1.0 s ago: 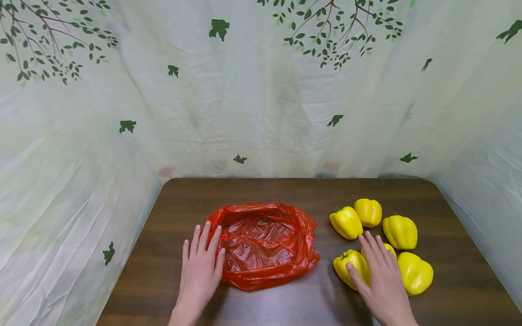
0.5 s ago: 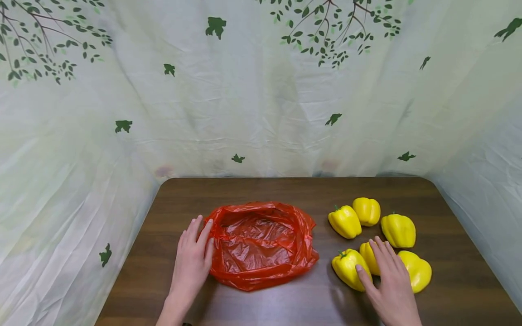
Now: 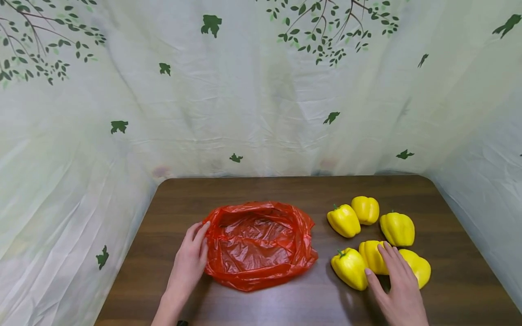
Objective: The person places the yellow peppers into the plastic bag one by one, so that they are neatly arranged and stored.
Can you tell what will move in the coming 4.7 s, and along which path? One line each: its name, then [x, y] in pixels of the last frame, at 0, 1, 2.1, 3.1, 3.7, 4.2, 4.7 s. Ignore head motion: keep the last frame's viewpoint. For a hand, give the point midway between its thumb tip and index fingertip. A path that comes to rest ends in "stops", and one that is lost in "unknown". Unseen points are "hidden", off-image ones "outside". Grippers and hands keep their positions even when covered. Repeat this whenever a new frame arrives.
yellow bell pepper: [414, 269] [409, 271] [409, 270] [411, 273] [415, 271] [422, 267] [412, 256]
right hand: [360, 256] [395, 262] [408, 261] [411, 265] [415, 266] [423, 260] [411, 248]

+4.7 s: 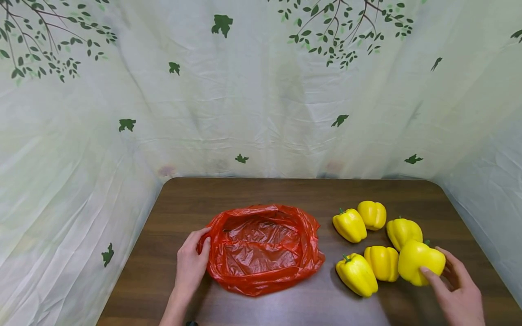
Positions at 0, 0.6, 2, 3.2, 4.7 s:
yellow bell pepper: [420, 263] [390, 250] [331, 251] [295, 249] [263, 239]
right hand: [419, 255] [385, 241] [323, 244] [288, 243] [257, 232]

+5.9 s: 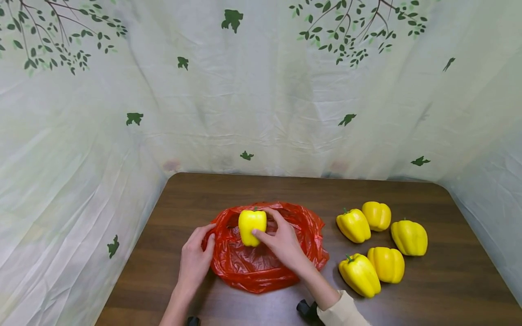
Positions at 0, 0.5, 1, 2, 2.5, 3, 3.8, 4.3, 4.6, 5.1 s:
yellow bell pepper: [252, 227] [246, 230] [244, 233] [242, 234] [240, 229] stops
right hand: [246, 218] [242, 222] [239, 225] [237, 225] [236, 222] [235, 221] [242, 224] [244, 224] [246, 226] [254, 233]

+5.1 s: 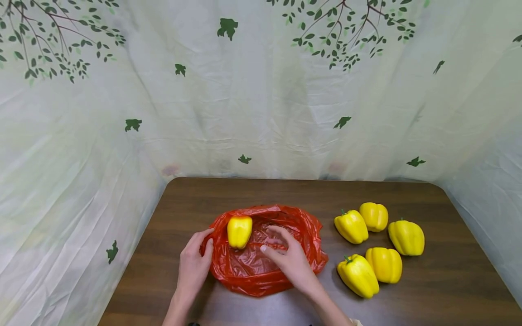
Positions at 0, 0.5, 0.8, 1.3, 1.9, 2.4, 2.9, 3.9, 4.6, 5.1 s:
right hand: [253, 236] [263, 240] [270, 240] [285, 237] [304, 232] [315, 228] [322, 225] [334, 218] stops

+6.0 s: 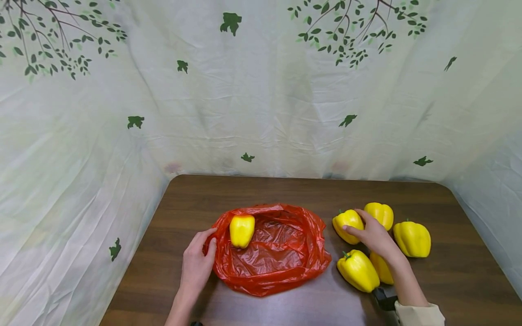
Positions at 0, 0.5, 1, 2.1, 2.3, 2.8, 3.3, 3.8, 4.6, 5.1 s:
yellow bell pepper: [348, 226] [344, 226] hidden [337, 221] [337, 222] [335, 225] [329, 226] [319, 227] [304, 228] [295, 229]

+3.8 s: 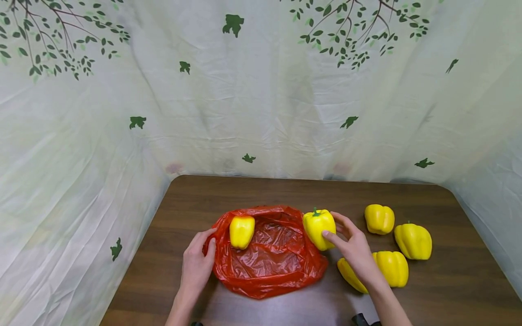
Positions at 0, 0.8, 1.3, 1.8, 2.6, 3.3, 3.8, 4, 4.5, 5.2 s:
yellow bell pepper: [320, 229] [305, 229] [295, 230] [284, 235] [276, 235] [276, 233] [275, 233] [273, 235] [270, 238] [269, 234]
right hand: [315, 220] [300, 222] [291, 222] [279, 227] [270, 227] [270, 225] [270, 224] [267, 226] [263, 230] [263, 227]

